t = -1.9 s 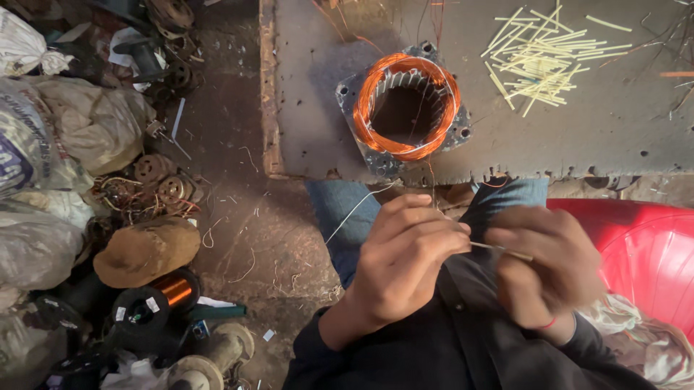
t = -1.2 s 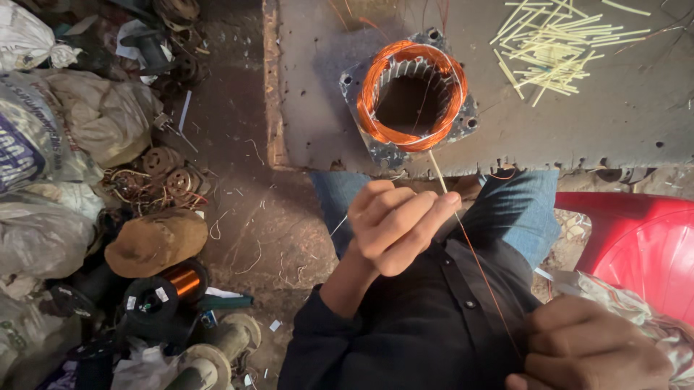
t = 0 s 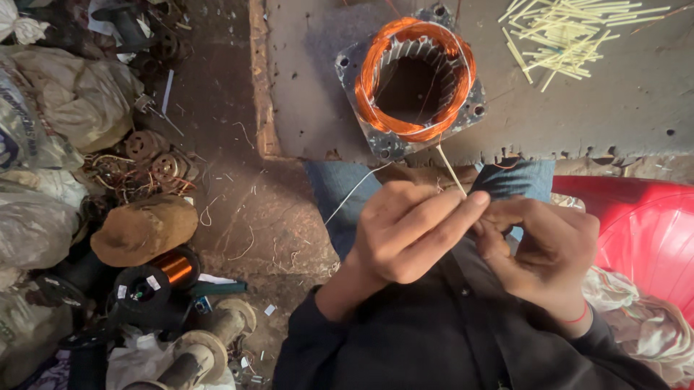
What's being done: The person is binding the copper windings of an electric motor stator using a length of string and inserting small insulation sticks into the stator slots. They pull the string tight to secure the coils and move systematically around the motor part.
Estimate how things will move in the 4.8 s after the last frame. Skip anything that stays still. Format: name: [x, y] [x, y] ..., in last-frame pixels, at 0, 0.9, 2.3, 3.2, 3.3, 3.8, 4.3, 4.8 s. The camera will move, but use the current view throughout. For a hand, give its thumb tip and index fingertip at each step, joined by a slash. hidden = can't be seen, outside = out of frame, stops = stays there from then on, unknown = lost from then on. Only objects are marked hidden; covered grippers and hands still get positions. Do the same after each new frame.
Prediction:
pale yellow insulation sleeve: [451, 171] [435, 165] [337, 133] stops
pale yellow insulation sleeve: hidden hidden hidden [651, 252] [649, 270] [633, 240] [618, 226] [583, 226]
left hand: [466, 205]/[478, 189] [420, 195]/[441, 182] [354, 192]/[342, 188] [580, 262]/[607, 265] [606, 283]/[634, 288] [563, 251]/[573, 245] [546, 235]/[551, 230] [536, 231]/[534, 229]
right hand: [489, 224]/[491, 218] [464, 206]/[469, 201] [571, 106]/[547, 94] outside/[686, 274] outside [645, 259]/[630, 242] [642, 238]/[612, 228] [611, 235]/[576, 220]

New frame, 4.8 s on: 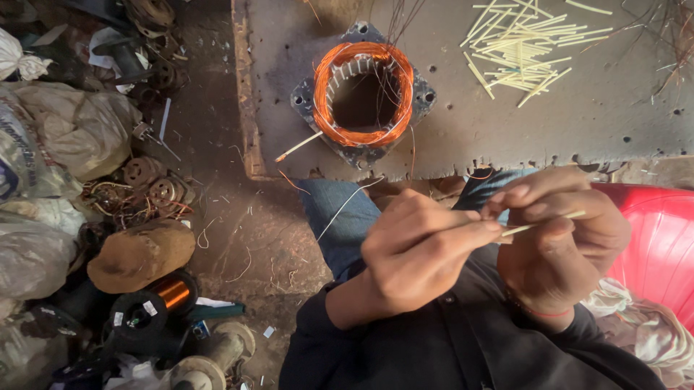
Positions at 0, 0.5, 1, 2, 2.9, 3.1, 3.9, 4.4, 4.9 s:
pale yellow insulation sleeve: [542, 222] [547, 211] [530, 203] [521, 199] [513, 196] [505, 200] [517, 214] [501, 221] [435, 224]
left hand: [496, 228]/[490, 226] [491, 226]/[475, 208] [468, 206]/[466, 197] [472, 197]/[462, 189] [466, 203]/[459, 196] [453, 204]/[443, 197] [480, 222]/[488, 208] [459, 222]/[463, 208] [412, 209]/[414, 209]
right hand: [566, 229]/[538, 217] [562, 221]/[532, 210] [550, 209]/[529, 205] [531, 206]/[523, 196] [522, 204]/[507, 194] [514, 209]/[504, 201] [504, 222]/[497, 216] [493, 230]/[487, 220] [503, 287]/[518, 286]

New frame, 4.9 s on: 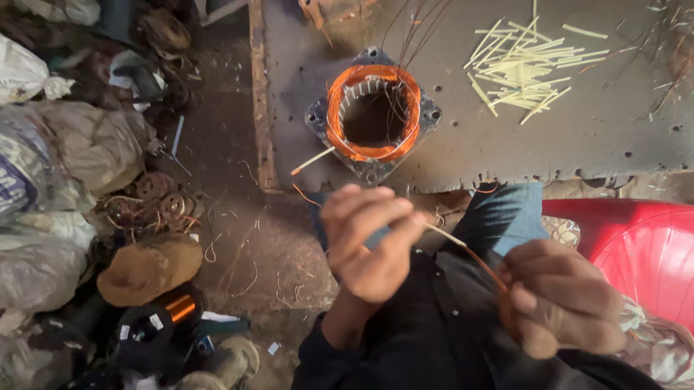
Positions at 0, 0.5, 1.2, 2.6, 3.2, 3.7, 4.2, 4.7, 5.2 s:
pale yellow insulation sleeve: [445, 234] [366, 175] [363, 170] hidden hidden hidden hidden hidden hidden
left hand: [422, 220]/[424, 220] [381, 189]/[378, 192] [375, 182]/[365, 181] [405, 168]/[411, 155] [405, 165]/[413, 163] [401, 174]/[414, 153] [407, 186]/[422, 163] [403, 178]/[411, 162] [407, 169]/[414, 156]
right hand: [511, 297]/[525, 295] [488, 382]/[494, 367] [402, 243]/[408, 232] [466, 204]/[469, 202] [522, 204]/[529, 208] [433, 175]/[438, 171] [437, 186]/[445, 183] [440, 185]/[448, 182] [424, 177]/[428, 172]

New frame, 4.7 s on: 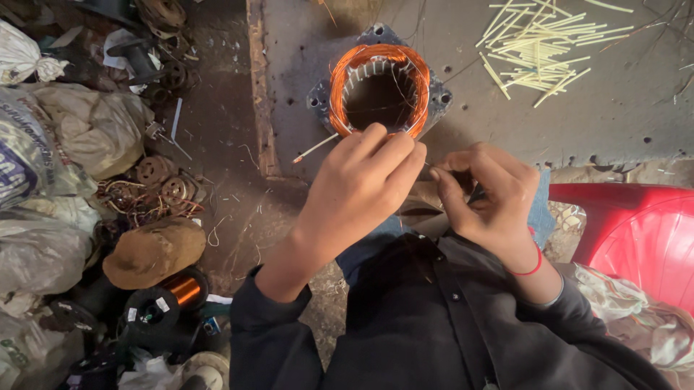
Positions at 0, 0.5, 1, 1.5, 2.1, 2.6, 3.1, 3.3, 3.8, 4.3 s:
right hand: [443, 173]/[451, 170] [426, 165]/[430, 159] [432, 167]/[431, 165] [433, 168]/[431, 162] [555, 165]/[556, 155] [439, 176]/[435, 164] [435, 180]/[434, 171] [435, 183]/[436, 179] [443, 185]/[438, 175] [584, 184]/[602, 168]

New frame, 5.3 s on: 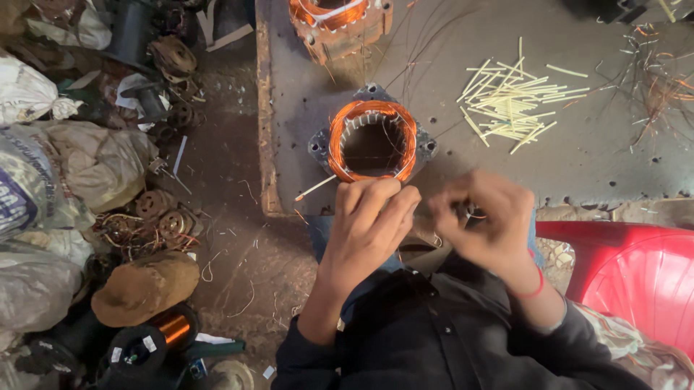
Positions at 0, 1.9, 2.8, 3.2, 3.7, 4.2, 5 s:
pale yellow insulation sleeve: hidden hidden hidden hidden [584, 121] [495, 238] [478, 247]
left hand: [408, 203]/[414, 192] [373, 214]/[362, 208] [404, 233]/[411, 226] [397, 278]/[395, 281] [405, 313]/[378, 312] [434, 243]/[422, 232] [463, 264]/[435, 239]
right hand: [428, 206]/[439, 203] [582, 150]/[602, 141] [496, 151]/[503, 147] [509, 136]/[497, 130] [569, 127]/[586, 122] [503, 248]/[499, 241] [482, 253]/[475, 244]

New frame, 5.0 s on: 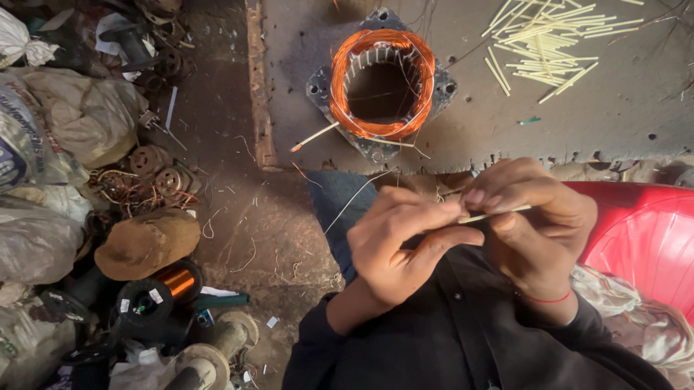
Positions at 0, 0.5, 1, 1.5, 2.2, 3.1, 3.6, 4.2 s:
motor stator with copper windings: [381, 86] [381, 86] [381, 86] [381, 86] [381, 86] [381, 86] [381, 86] [390, 98]
pale yellow insulation sleeve: [494, 213] [500, 211] [475, 211] [442, 220] [404, 160] [403, 168] hidden hidden
left hand: [479, 232]/[449, 204] [463, 237]/[445, 212] [444, 214]/[422, 208] [462, 273]/[470, 270] [394, 181]/[351, 154] [423, 189]/[428, 178] [437, 156]/[440, 139] [435, 146]/[439, 153]
right hand: [502, 220]/[493, 210] [511, 222]/[495, 213] [486, 220]/[478, 209] [503, 339]/[497, 323] [474, 104]/[476, 52] [475, 185]/[475, 187] [477, 169]/[481, 167] [519, 176]/[526, 170]

